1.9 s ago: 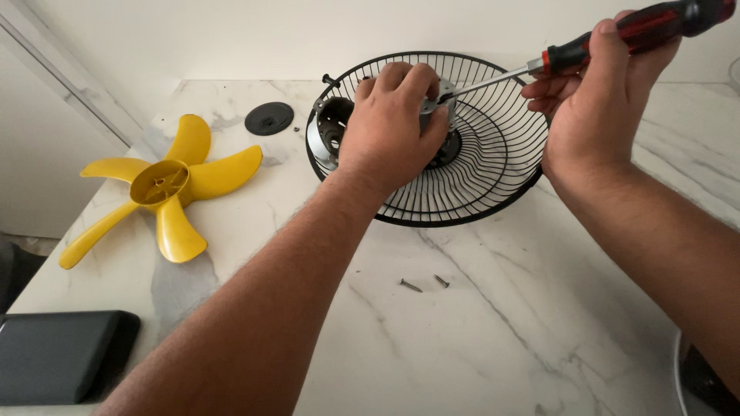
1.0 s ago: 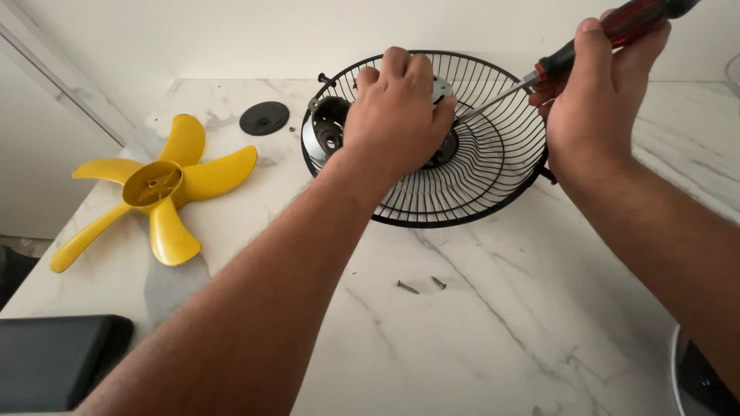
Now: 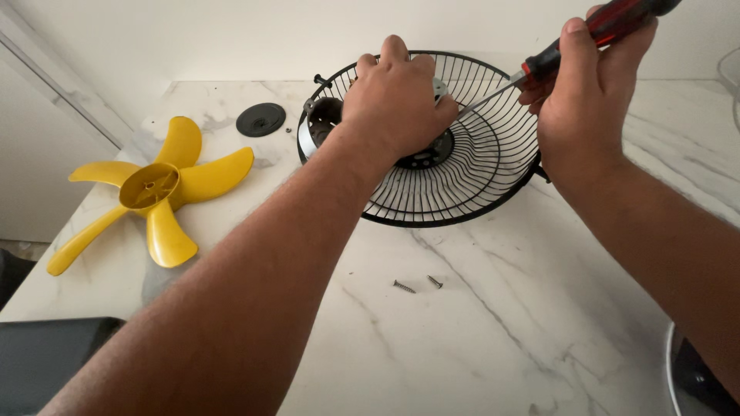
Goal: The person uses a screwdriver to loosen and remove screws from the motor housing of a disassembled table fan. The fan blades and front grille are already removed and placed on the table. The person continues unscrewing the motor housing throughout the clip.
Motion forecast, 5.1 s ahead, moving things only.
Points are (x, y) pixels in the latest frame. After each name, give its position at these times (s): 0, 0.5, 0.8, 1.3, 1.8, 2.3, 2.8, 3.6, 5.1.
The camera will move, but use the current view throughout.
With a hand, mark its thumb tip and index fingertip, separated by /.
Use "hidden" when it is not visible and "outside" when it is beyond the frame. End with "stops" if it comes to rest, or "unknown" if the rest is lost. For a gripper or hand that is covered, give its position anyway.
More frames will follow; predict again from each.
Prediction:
red and black screwdriver: (555, 57) (554, 58) (566, 53) (566, 55) (544, 61) (528, 60) stops
left hand: (446, 105)/(421, 73) (447, 102)/(426, 74) (454, 103)/(419, 73) (438, 130)/(417, 80) (422, 143)/(418, 85) stops
right hand: (574, 36)/(598, 15) (573, 32)/(599, 16) (586, 34)/(627, 5) (587, 36)/(647, 10) (564, 42)/(618, 12) (529, 59)/(546, 33) (513, 50)/(547, 32) (510, 62)/(540, 38) (506, 66)/(536, 43)

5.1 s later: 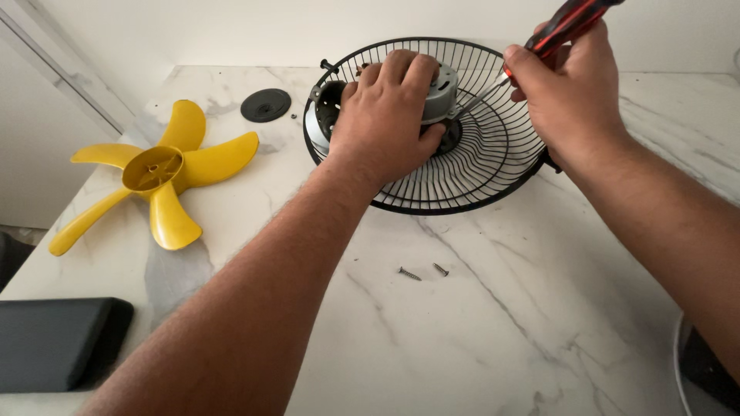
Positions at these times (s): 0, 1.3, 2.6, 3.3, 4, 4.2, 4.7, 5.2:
red and black screwdriver: (536, 47) (546, 50) (548, 52) (547, 61) (535, 55) (525, 52) (534, 51) (532, 55)
right hand: (518, 53)/(549, 30) (525, 55)/(554, 21) (535, 60)/(554, 25) (533, 76)/(552, 32) (521, 65)/(547, 24) (512, 66)/(543, 23) (512, 58)/(544, 26) (514, 64)/(541, 26)

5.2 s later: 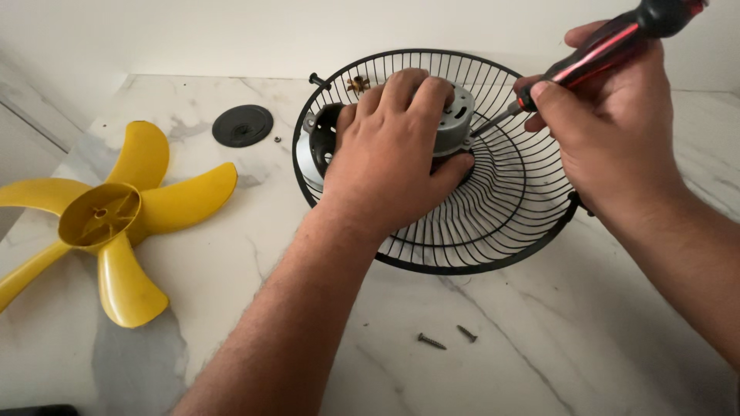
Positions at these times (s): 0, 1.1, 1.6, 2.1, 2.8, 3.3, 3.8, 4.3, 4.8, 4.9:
red and black screwdriver: (569, 73) (564, 76) (563, 73) (559, 75) (558, 79) (563, 76) (557, 79) (547, 77) (562, 72) (561, 71)
left hand: (463, 164)/(440, 89) (463, 165)/(442, 89) (458, 162)/(444, 90) (452, 168)/(447, 93) (460, 210)/(445, 98) (452, 214)/(451, 97) stops
right hand: (548, 83)/(581, 39) (559, 85)/(586, 45) (546, 83)/(583, 47) (557, 83)/(572, 57) (540, 89)/(550, 85) (550, 90)/(583, 45) (533, 89)/(572, 53) (518, 96)/(563, 52) (538, 76)/(585, 49) (537, 77)/(580, 54)

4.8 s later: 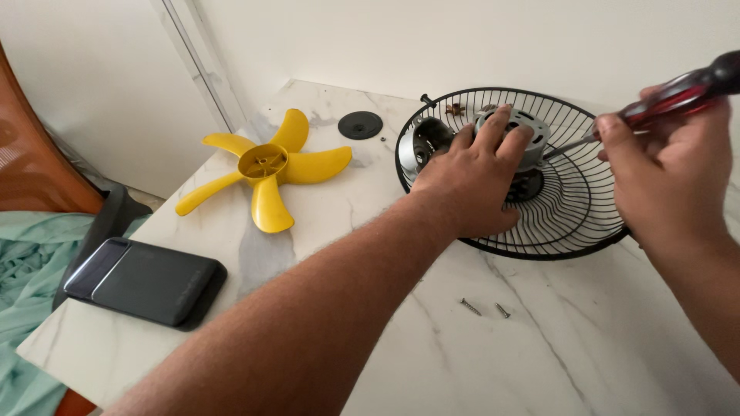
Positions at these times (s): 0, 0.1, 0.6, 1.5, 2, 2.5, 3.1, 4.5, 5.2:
left hand: (511, 219)/(525, 127) (510, 217)/(526, 127) (509, 218)/(525, 128) (508, 219)/(524, 130) (517, 220)/(528, 131) (523, 229)/(522, 159) (512, 225)/(497, 220) stops
right hand: (611, 116)/(657, 99) (610, 117)/(654, 103) (616, 121)/(655, 101) (626, 133)/(659, 96) (614, 136)/(639, 108) (605, 125)/(624, 120) (622, 119)/(626, 121) (631, 134)/(640, 118) (636, 129)/(633, 125)

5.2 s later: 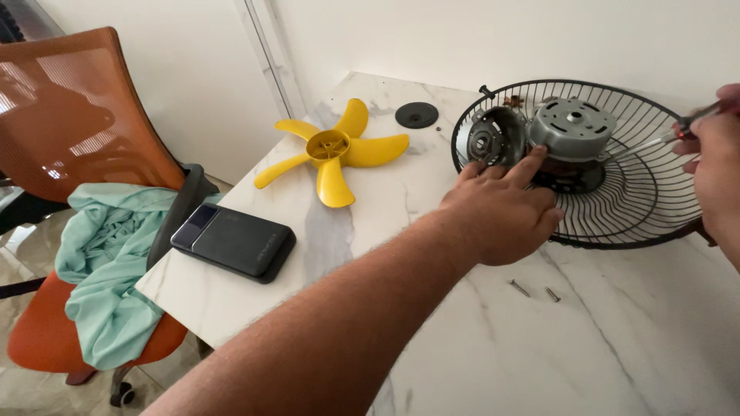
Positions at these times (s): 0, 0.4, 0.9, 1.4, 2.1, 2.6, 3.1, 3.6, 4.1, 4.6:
red and black screwdriver: (703, 117) (698, 115) (692, 124) (708, 122) (692, 128) (686, 124) (689, 119) (679, 117) (684, 112) (675, 121)
left hand: (556, 215)/(545, 208) (554, 215)/(543, 208) (553, 215)/(544, 210) (553, 214)/(546, 202) (562, 209)/(568, 128) (569, 207)/(573, 125) (567, 206)/(573, 122) (565, 206)/(571, 121) (563, 207)/(570, 121) (560, 194)/(566, 121)
right hand: (704, 119)/(701, 115) (697, 120)/(693, 115) (672, 122)/(695, 100) (703, 116)/(718, 99) (677, 130)/(716, 99) (673, 124)/(705, 106) (679, 124)/(681, 116) (672, 126)/(697, 105) (674, 119)/(713, 93) (675, 117)/(709, 109)

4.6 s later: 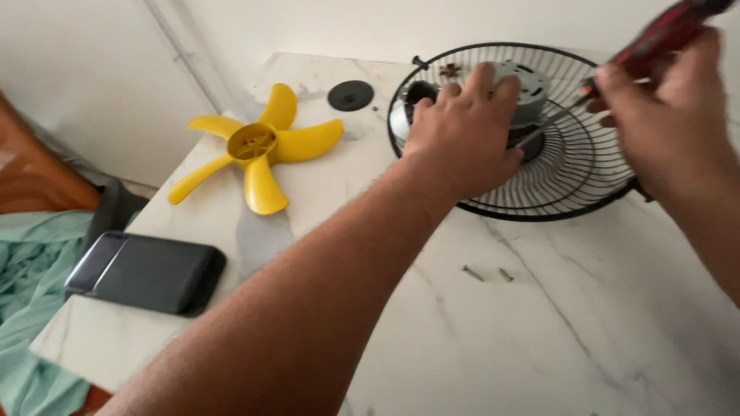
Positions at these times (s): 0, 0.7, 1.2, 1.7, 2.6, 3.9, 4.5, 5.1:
red and black screwdriver: (619, 67) (640, 53) (633, 35) (627, 47) (647, 46) (604, 48) (590, 72) (622, 39)
left hand: (511, 157)/(511, 78) (511, 152)/(504, 73) (513, 152)/(508, 72) (515, 153)/(510, 72) (516, 151)/(509, 70) (521, 139)/(504, 60) (525, 135)/(501, 61) (525, 140)/(499, 64)
right hand: (618, 63)/(650, 51) (637, 54)/(676, 23) (611, 46)/(658, 6) (601, 46)/(633, 18) (639, 34)/(655, 20) (614, 29)/(595, 46) (601, 35)/(584, 45) (609, 43)/(596, 41)

